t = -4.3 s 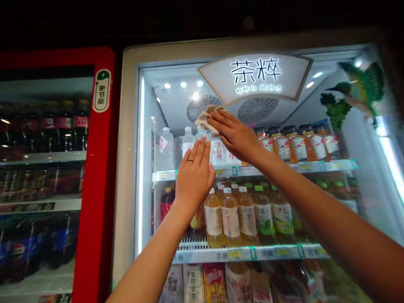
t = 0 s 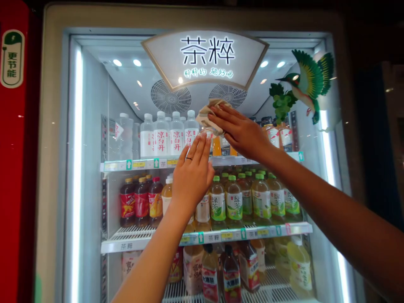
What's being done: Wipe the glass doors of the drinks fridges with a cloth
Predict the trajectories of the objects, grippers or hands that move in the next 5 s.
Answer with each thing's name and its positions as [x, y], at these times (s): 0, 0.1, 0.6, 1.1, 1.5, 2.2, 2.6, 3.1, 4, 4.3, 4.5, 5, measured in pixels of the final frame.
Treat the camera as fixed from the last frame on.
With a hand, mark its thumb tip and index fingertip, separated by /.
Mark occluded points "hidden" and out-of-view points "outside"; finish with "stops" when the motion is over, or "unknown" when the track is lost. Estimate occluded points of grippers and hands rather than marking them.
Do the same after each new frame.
beige cleaning cloth: [213, 116] [220, 111] [225, 111] [228, 112] [235, 115] [247, 112] [251, 115] [256, 117] [265, 109] [273, 113] [267, 106] [281, 106]
left hand: [208, 162]/[211, 137] [207, 162]/[211, 137] [207, 163]/[212, 137] [214, 160]/[218, 135] [227, 157]/[230, 127] [226, 157]/[231, 129] [227, 157]/[229, 129] [244, 155]/[252, 127] [244, 157]/[257, 131] [245, 157]/[259, 131] [250, 159]/[264, 132] [277, 158]/[288, 130]
right hand: [222, 129]/[204, 113] [227, 127]/[211, 111] [234, 126]/[218, 113] [236, 125]/[220, 111] [242, 128]/[226, 112] [253, 125]/[237, 110] [258, 128]/[244, 112] [264, 130]/[250, 114] [268, 124]/[258, 103] [279, 127]/[266, 110] [274, 123]/[261, 103] [286, 121]/[274, 100]

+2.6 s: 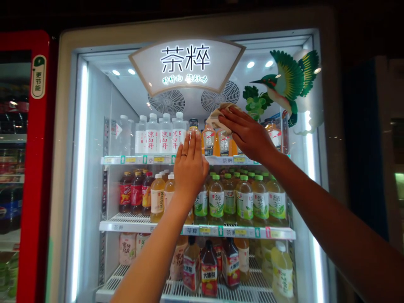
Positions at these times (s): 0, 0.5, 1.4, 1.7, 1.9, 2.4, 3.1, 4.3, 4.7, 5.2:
beige cleaning cloth: [221, 118] [226, 120] [236, 112] [245, 116] [240, 109] [254, 109] [267, 121] [302, 119] [305, 116] [311, 113]
left hand: [200, 156]/[200, 131] [216, 156]/[219, 129] [216, 157]/[221, 133] [217, 158]/[222, 134] [221, 160]/[227, 135] [249, 160]/[256, 133] [248, 161]/[261, 136] [279, 160]/[293, 133] [299, 159]/[314, 131] [300, 162]/[315, 134]
right hand: [230, 130]/[214, 115] [235, 132]/[218, 117] [242, 126]/[226, 107] [253, 129]/[238, 113] [248, 125]/[233, 107] [261, 124]/[247, 103] [275, 137]/[259, 120] [309, 134]/[295, 116] [310, 131]/[296, 113] [317, 130]/[306, 110]

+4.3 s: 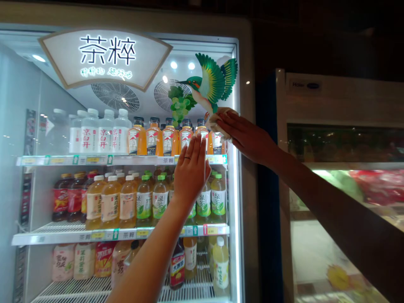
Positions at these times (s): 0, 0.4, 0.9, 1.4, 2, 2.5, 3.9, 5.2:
beige cleaning cloth: [220, 122] [221, 119] [230, 117] [242, 123] [240, 136] [233, 134] [225, 134] [194, 134]
left hand: [204, 161]/[206, 135] [220, 160]/[229, 134] [223, 162]/[229, 137] [223, 162]/[229, 139] [223, 163]/[228, 139] [230, 152]/[229, 125] [223, 144]/[232, 123] [195, 147]/[204, 127]
right hand: [228, 137]/[214, 119] [228, 133]/[213, 116] [237, 133]/[224, 114] [246, 137]/[234, 119] [247, 148]/[235, 130] [241, 147]/[228, 131] [238, 170]/[248, 149] [210, 170]/[213, 146]

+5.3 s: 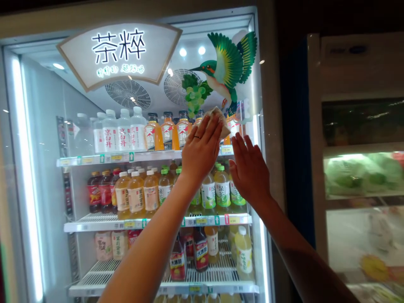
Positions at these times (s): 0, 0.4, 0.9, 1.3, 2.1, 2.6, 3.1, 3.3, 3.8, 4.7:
beige cleaning cloth: [215, 124] [207, 126] [194, 127] [180, 130] [171, 129] [167, 128] [153, 138] [158, 134] [140, 130] [128, 131]
left hand: [216, 139]/[225, 119] [206, 140]/[214, 118] [194, 143]/[203, 121] [183, 146]/[191, 123] [173, 146]/[178, 124] [171, 146]/[173, 122] [157, 154]/[160, 131] [158, 150]/[164, 129] [138, 146]/[148, 128] [125, 148]/[135, 129]
right hand: [230, 160]/[233, 134] [228, 161]/[233, 133] [207, 161]/[206, 135] [201, 162]/[203, 137] [199, 168]/[190, 146] [198, 167]/[188, 147] [198, 167]/[189, 145] [180, 170]/[169, 148] [157, 172]/[143, 151] [138, 172]/[120, 150]

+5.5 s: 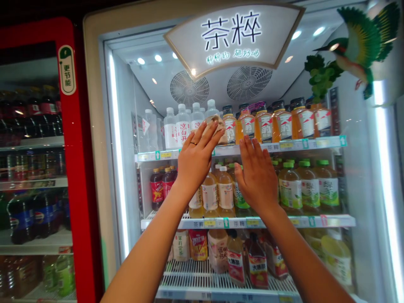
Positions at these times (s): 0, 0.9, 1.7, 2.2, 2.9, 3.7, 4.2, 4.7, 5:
beige cleaning cloth: [214, 130] [186, 132] [160, 135] [148, 136] [127, 132] [109, 141] [113, 153] [115, 157] [113, 159]
left hand: [203, 148]/[225, 126] [178, 150]/[196, 125] [155, 153]/[169, 127] [144, 153]/[155, 129] [124, 149]/[135, 128] [111, 156]/[115, 134] [112, 168]/[118, 147] [115, 173]/[122, 150] [113, 174]/[119, 152]
right hand: [237, 164]/[244, 138] [210, 162]/[209, 137] [182, 164]/[175, 138] [167, 166]/[154, 143] [144, 167]/[125, 143] [137, 171]/[115, 149] [137, 175]/[118, 149] [145, 186]/[126, 163] [148, 186]/[126, 166]

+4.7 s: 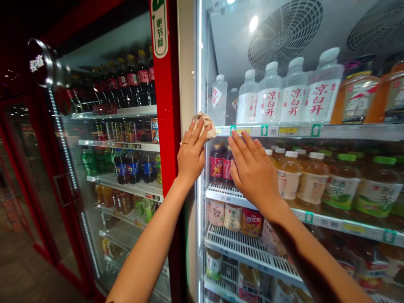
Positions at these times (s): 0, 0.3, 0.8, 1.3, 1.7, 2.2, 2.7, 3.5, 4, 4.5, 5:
beige cleaning cloth: [202, 127] [201, 129] [209, 126] [214, 125] [219, 134] [229, 130] [245, 125] [251, 133] [252, 138] [271, 142] [282, 140]
left hand: [198, 144]/[211, 120] [198, 145]/[208, 122] [207, 139]/[187, 113] [202, 143]/[183, 118] [205, 145]/[194, 120] [207, 145]/[208, 122] [207, 145]/[210, 122] [206, 146]/[211, 123] [222, 152]/[227, 126] [247, 159]/[250, 133] [246, 159]/[250, 134]
right hand: [233, 161]/[231, 134] [235, 161]/[235, 137] [220, 150]/[204, 127] [225, 128]/[210, 117] [226, 143]/[208, 127] [236, 145]/[222, 123] [250, 142]/[240, 117] [260, 146]/[236, 131] [252, 153]/[240, 130] [270, 158]/[260, 135] [280, 157]/[281, 134]

